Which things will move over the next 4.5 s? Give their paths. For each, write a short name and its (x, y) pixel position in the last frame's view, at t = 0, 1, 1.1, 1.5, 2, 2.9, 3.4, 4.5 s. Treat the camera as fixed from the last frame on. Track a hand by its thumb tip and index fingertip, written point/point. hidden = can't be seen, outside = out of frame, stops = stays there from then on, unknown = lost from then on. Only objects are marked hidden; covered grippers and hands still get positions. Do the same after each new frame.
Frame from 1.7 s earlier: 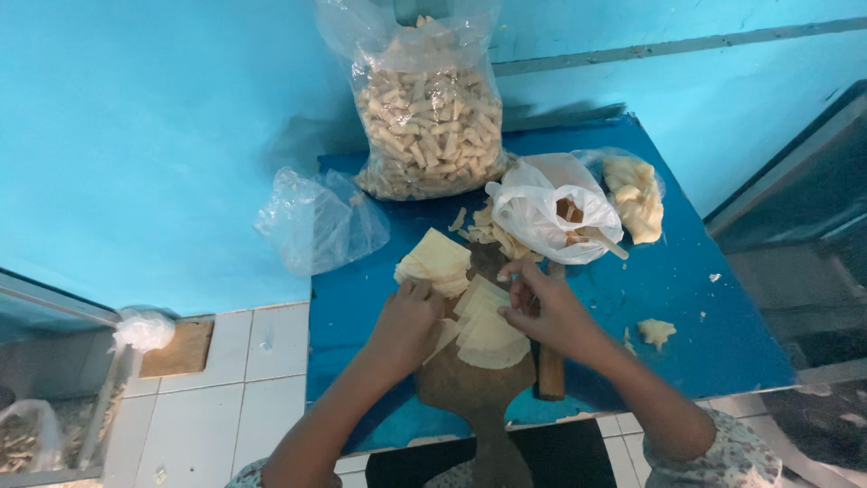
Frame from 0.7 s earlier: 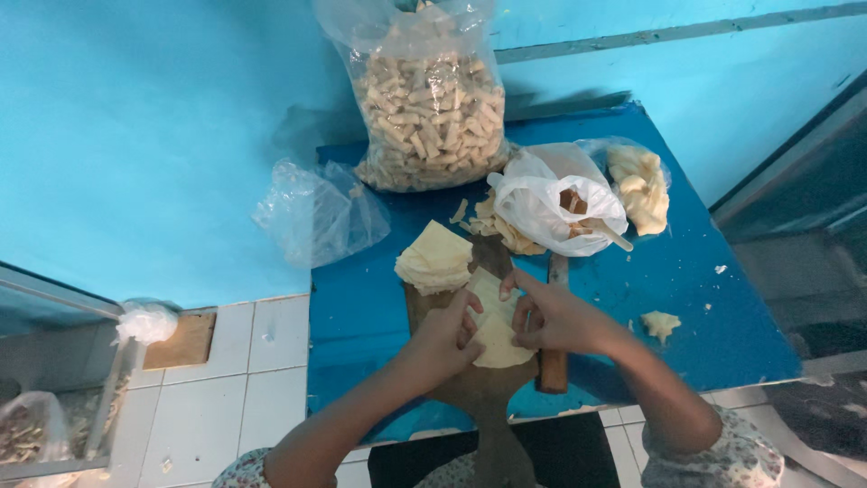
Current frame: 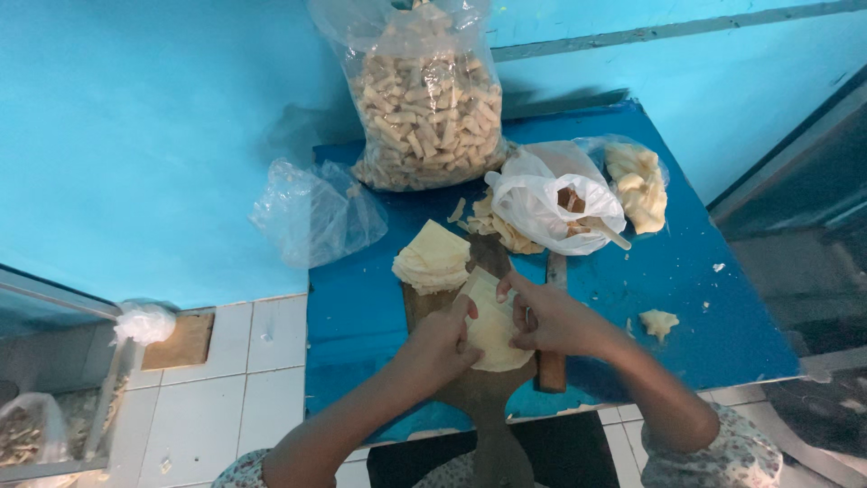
thin pale pastry wrapper: (432, 247) (441, 246) (438, 248) (415, 242) (463, 271) (486, 296) (482, 313) (482, 313)
left hand: (479, 351)/(471, 317) (439, 233)/(436, 229) (427, 219)/(424, 218) (370, 198)/(384, 199) (461, 274)/(455, 235) (472, 300)/(468, 284) (472, 283)/(469, 280) (475, 287)/(474, 286)
right hand: (510, 343)/(503, 297) (496, 304)/(502, 278) (494, 301)/(502, 277) (491, 296)/(494, 270) (492, 284)/(500, 231) (485, 292)/(494, 238) (481, 300)/(487, 242) (482, 305)/(483, 249)

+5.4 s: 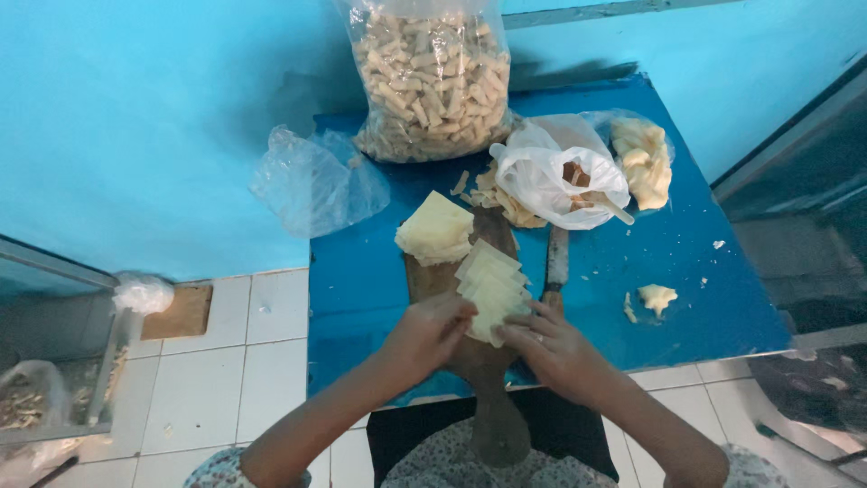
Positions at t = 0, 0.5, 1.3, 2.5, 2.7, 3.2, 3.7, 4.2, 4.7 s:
left hand: (468, 322)/(468, 309) (469, 349)/(468, 330) (528, 387)/(522, 358) (535, 406)/(510, 350) (535, 409)/(509, 353) (534, 408)/(511, 352) (534, 410)/(511, 355) (532, 394)/(511, 332) (529, 378)/(505, 319)
right hand: (518, 341)/(503, 321) (538, 359)/(525, 340) (619, 339)/(594, 309) (509, 338)/(489, 314) (509, 341)/(488, 313) (518, 322)/(497, 295) (520, 311)/(502, 280) (510, 301)/(484, 284) (517, 291)/(499, 266)

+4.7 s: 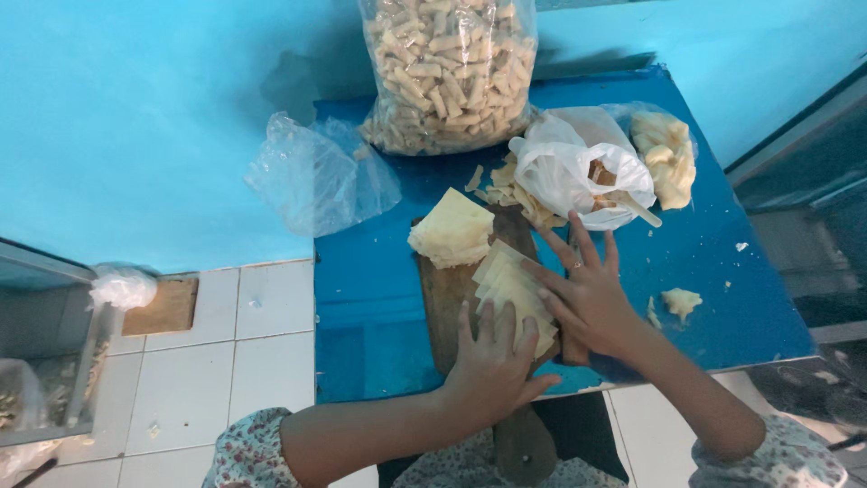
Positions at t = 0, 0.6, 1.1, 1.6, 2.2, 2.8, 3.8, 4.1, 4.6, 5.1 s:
left hand: (553, 383)/(528, 322) (550, 370)/(518, 312) (548, 367)/(517, 310) (540, 361)/(510, 307) (540, 361)/(511, 308) (545, 391)/(527, 341) (540, 356)/(514, 309) stops
right hand: (541, 293)/(521, 267) (550, 265)/(522, 268) (542, 275)/(526, 247) (675, 323)/(662, 302) (669, 318)/(662, 310) (550, 331)/(512, 284) (546, 289)/(501, 265) (555, 275)/(509, 248) (544, 263)/(495, 239) (546, 258)/(501, 231)

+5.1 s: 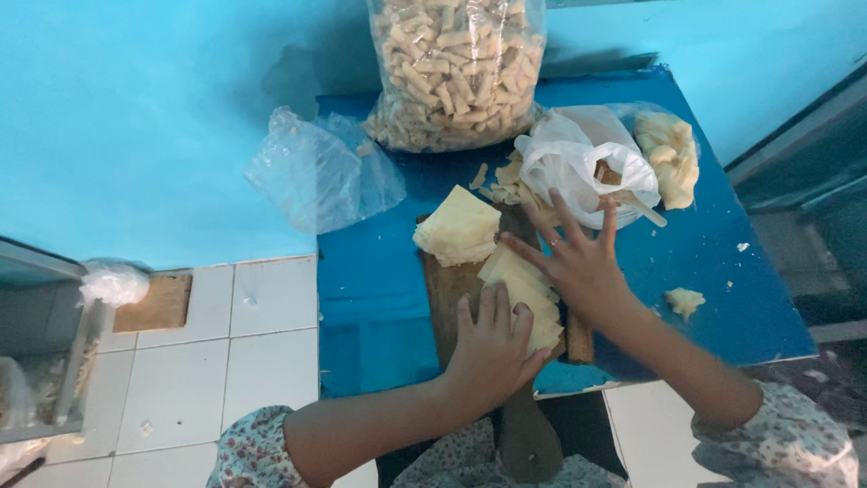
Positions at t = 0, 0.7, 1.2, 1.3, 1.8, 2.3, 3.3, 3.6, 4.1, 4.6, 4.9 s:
small translucent plastic spoon: (639, 206) (636, 201) (635, 172) (624, 177) (634, 188) (656, 189) (547, 324) (548, 323) (546, 325) (554, 320) (602, 278)
left hand: (544, 353)/(517, 307) (537, 340)/(520, 301) (528, 331)/(511, 294) (528, 331)/(511, 294) (524, 331)/(507, 293) (519, 323)/(501, 290) (495, 339)/(484, 326) (503, 349)/(492, 327) (501, 348)/(499, 328) stops
right hand: (551, 259)/(507, 232) (638, 205)/(659, 182) (645, 172)/(648, 136) (638, 175)/(642, 137) (663, 171)/(685, 144) (700, 167)/(732, 141) (586, 325)/(609, 305) (587, 328)/(609, 312) (589, 332)/(612, 319) (593, 321)/(620, 305) (651, 272)/(681, 257)

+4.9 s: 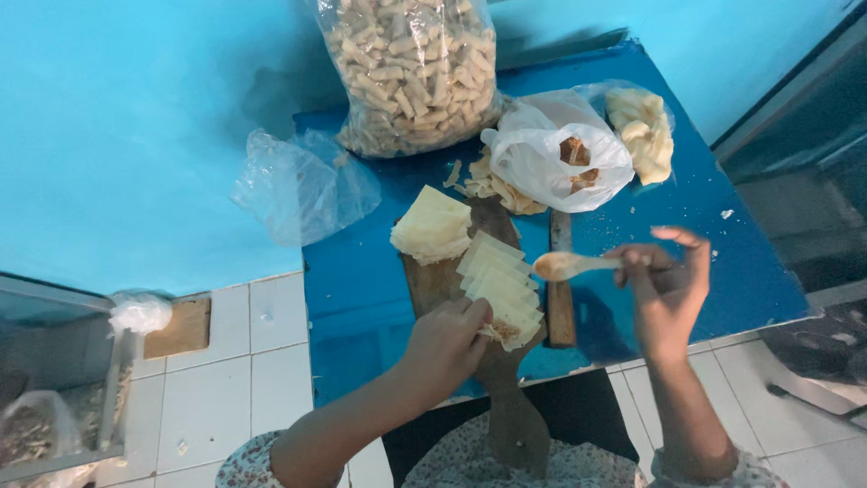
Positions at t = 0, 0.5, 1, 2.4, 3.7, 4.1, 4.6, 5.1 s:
small translucent plastic spoon: (585, 263) (606, 184) stops
left hand: (487, 337)/(483, 322) (489, 339)/(486, 319) (492, 335)/(494, 311) (499, 336)/(499, 313) (497, 354)/(508, 330) (501, 358)/(505, 328) (501, 334)/(499, 312) (498, 329)/(492, 302)
right hand: (631, 252)/(658, 234) (608, 226)/(634, 183) (529, 341)/(537, 306) (518, 340)/(532, 308) (529, 359)/(539, 323) (519, 350)/(528, 319) (517, 339)/(529, 291) (519, 346)/(515, 316)

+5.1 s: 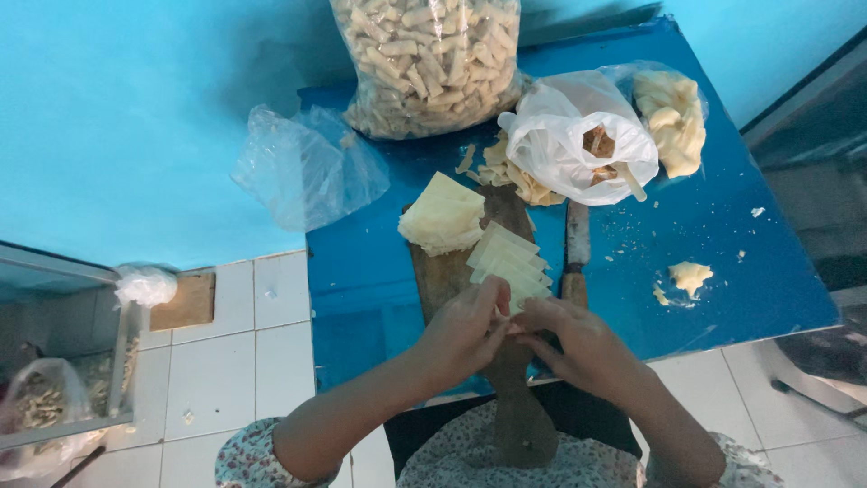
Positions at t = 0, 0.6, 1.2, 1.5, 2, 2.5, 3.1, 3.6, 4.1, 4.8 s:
thin pale pastry wrapper: (515, 316) (516, 318) (509, 320) (513, 320) (510, 313) (502, 313) (509, 309) (507, 303) (504, 296) (463, 239)
left hand: (508, 327)/(504, 299) (506, 335)/(510, 322) (498, 327)/(502, 320) (499, 331)/(501, 320) (498, 325)/(499, 312) (492, 321)/(485, 311) (498, 327)/(497, 316) (498, 321)/(496, 313) (500, 318)/(500, 305) (481, 282)/(485, 270)
right hand: (528, 343)/(526, 314) (525, 331)/(528, 273) (524, 334)/(526, 294) (524, 329)/(525, 281) (526, 327)/(522, 288) (521, 326)/(518, 294) (524, 327)/(519, 288) (531, 323)/(514, 281) (522, 313)/(516, 282) (518, 310)/(510, 288)

